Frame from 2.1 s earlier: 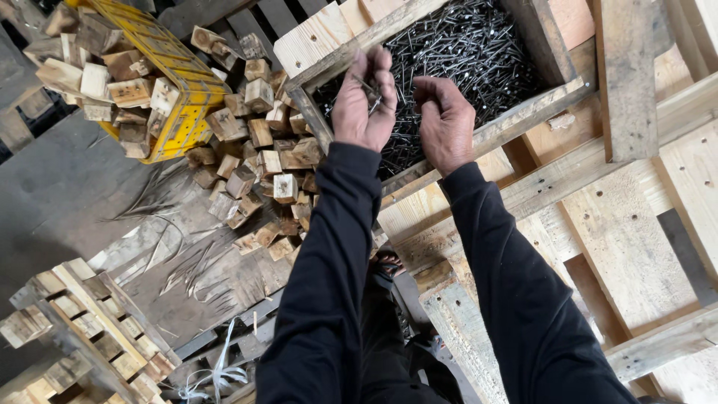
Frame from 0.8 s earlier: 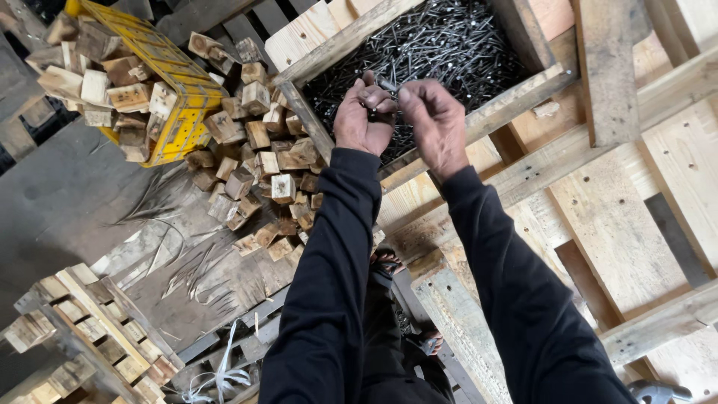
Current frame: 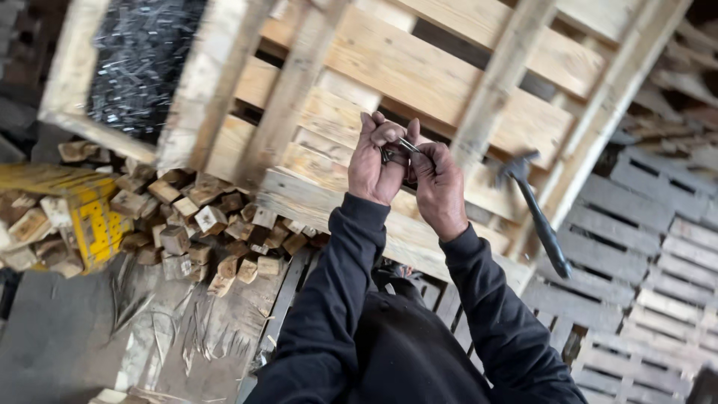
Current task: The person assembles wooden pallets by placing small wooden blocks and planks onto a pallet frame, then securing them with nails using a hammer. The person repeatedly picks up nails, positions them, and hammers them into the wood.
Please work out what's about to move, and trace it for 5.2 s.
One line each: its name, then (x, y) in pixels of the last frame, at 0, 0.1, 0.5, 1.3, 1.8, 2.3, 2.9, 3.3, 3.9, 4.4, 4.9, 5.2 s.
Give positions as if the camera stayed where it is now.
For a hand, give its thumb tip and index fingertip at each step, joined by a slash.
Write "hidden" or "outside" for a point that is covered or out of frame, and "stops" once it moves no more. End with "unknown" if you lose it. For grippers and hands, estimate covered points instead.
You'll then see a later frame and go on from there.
claw hammer with black handle: (536, 213) (536, 213) (536, 213) (536, 213) (509, 218) (544, 340) (471, 358) (491, 371) (493, 366) outside (539, 390) (502, 365)
handful of nails: (393, 151) (421, 168) (475, 210) (475, 237) (464, 255) (461, 243) (472, 282) (485, 297) (484, 272) (477, 256) stops
left hand: (359, 115)/(377, 120) (390, 126)/(410, 132) (451, 177)/(472, 190) (481, 239)/(481, 245) (477, 263)/(471, 261) (472, 251)/(465, 250) (480, 292)/(476, 289) (488, 305)/(490, 302) (482, 276)/(492, 269) (481, 254)/(482, 251) (479, 254)/(482, 248) (481, 253)/(484, 243)
right hand: (414, 155)/(413, 157) (446, 180)/(443, 181) (488, 225)/(485, 215) (483, 250)/(496, 240) (514, 250)/(527, 242) (503, 363)/(504, 359) (438, 386)/(441, 381) (455, 397)/(451, 395) (465, 395)/(461, 394) outside outside (488, 397)/(480, 396)

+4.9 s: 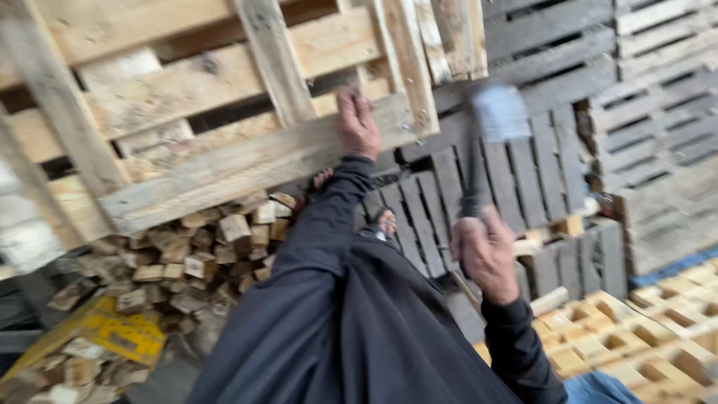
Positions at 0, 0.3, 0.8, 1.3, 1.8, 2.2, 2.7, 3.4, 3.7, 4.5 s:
claw hammer with black handle: (476, 174) (433, 178) (429, 177) (431, 182) (419, 186) (417, 177) (464, 138) (587, 253) (431, 159) (377, 178)
handful of nails: (358, 101) (357, 96) (358, 100) (350, 84) (358, 118) (362, 120) (330, 103) (332, 102) (330, 94) (220, 220)
left hand: (361, 97)/(361, 89) (360, 94)/(356, 82) (365, 90)/(363, 94) (363, 81)/(361, 91) (375, 118)/(372, 110) (366, 119)/(369, 96) (328, 100)/(328, 93) (332, 99)/(333, 93) (331, 84)/(333, 78) (215, 209)/(221, 205)
right hand: (472, 228)/(469, 228) (448, 216)/(446, 220) (439, 212)/(439, 219) (430, 216)/(431, 226) (418, 221)/(419, 229) (424, 214)/(424, 218) (474, 200)/(464, 199) (509, 213)/(506, 192) (434, 203)/(433, 207) (392, 191)/(396, 199)

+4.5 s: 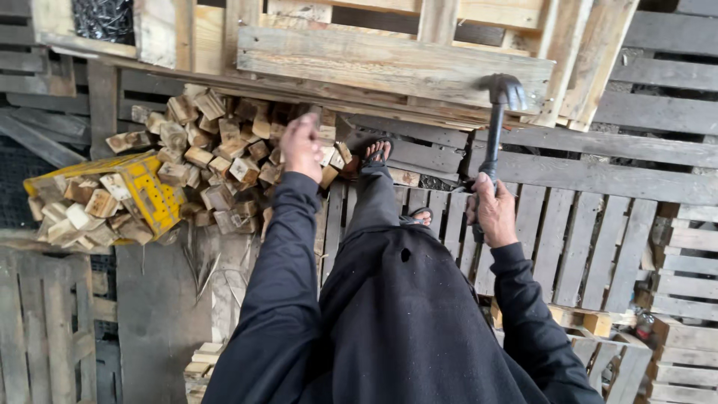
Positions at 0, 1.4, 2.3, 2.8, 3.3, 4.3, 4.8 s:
claw hammer with black handle: (494, 140) (463, 11) (463, 11) (463, 11) (463, 11) (459, 65) (432, 168)
handful of nails: (309, 126) hidden hidden hidden hidden (363, 133) (394, 83)
left hand: (312, 113)/(317, 115) (386, 118)/(376, 49) (379, 121)/(368, 47) (382, 120)/(370, 48) (333, 80)/(332, 82) (356, 111)/(368, 119) (411, 93)/(409, 88)
right hand: (481, 176)/(476, 189) (412, 148)/(421, 113) (382, 108)/(385, 67) (395, 118)/(397, 93) (400, 161)/(413, 118) (462, 142)/(469, 133) (419, 216)/(419, 222)

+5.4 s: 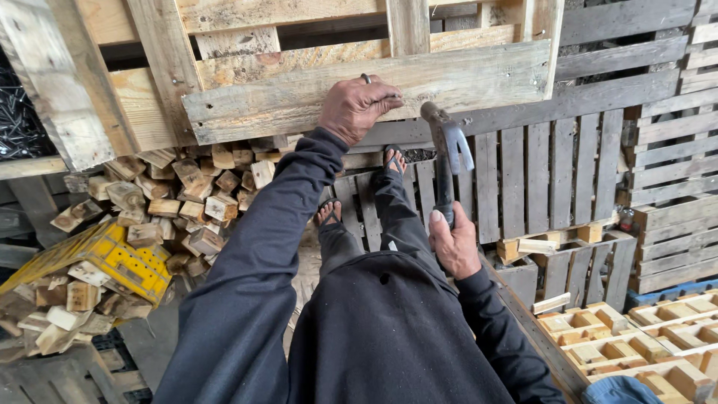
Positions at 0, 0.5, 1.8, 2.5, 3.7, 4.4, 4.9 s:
claw hammer with black handle: (444, 177) (463, 180) (447, 173) (454, 172) (449, 148) (440, 157) (459, 200)
handful of nails: (381, 101) (384, 103) hidden hidden hidden hidden (318, 75)
left hand: (401, 106)/(400, 97) (402, 107)/(402, 99) (370, 132)/(341, 59) (359, 131)/(348, 48) (353, 129)/(347, 53) (356, 130)/(348, 53) (328, 64)/(317, 51)
right hand: (433, 209)/(434, 217) (443, 213)/(441, 216) (438, 199)/(433, 213) (493, 181)/(500, 159) (484, 158)/(491, 138) (478, 172)/(483, 151) (444, 233)/(446, 234)

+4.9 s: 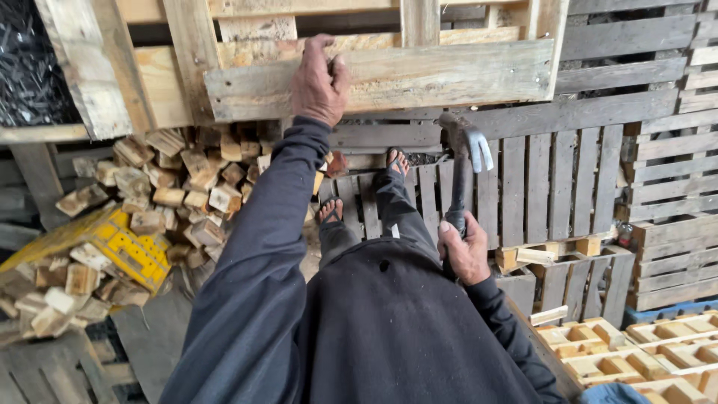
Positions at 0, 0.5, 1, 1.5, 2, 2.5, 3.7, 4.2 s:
claw hammer with black handle: (460, 185) (363, 179) (363, 150) (437, 189) (447, 157) (444, 160) (448, 143) (442, 145)
handful of nails: (330, 65) (331, 58) (335, 60) (337, 56) (339, 54) (342, 60) (322, 95) (345, 129)
left hand: (340, 56)/(330, 42) (338, 55)/(333, 56) (341, 61)/(336, 57) (344, 58)/(337, 53) (347, 59)/(338, 48) (348, 59)/(335, 46) (305, 71)/(313, 71) (343, 101)/(347, 105)
right hand: (444, 224)/(446, 226) (380, 212)/(392, 188) (382, 193)/(396, 168) (432, 225)/(432, 220) (446, 180)/(439, 192) (443, 181)/(439, 197) (438, 177)/(437, 187) (440, 175)/(437, 189)

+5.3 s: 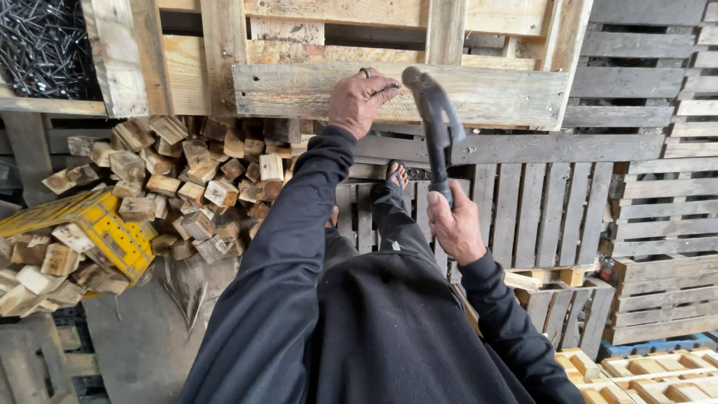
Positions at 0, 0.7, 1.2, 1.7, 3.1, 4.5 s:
claw hammer with black handle: (438, 157) (500, 112) (541, 168) (543, 124) (376, 20) (376, 20)
handful of nails: (384, 89) (344, 45) (345, 46) (346, 45) hidden hidden
left hand: (397, 94)/(396, 87) (349, 37)/(350, 40) (352, 38)/(351, 34) (356, 36)/(350, 40) (261, 81)/(250, 76) (263, 77)/(255, 73)
right hand: (432, 192)/(433, 198) (493, 179)/(480, 184) (557, 185)/(531, 172) (504, 189)/(494, 184) (363, 148)/(356, 138) (306, 128)/(329, 98)

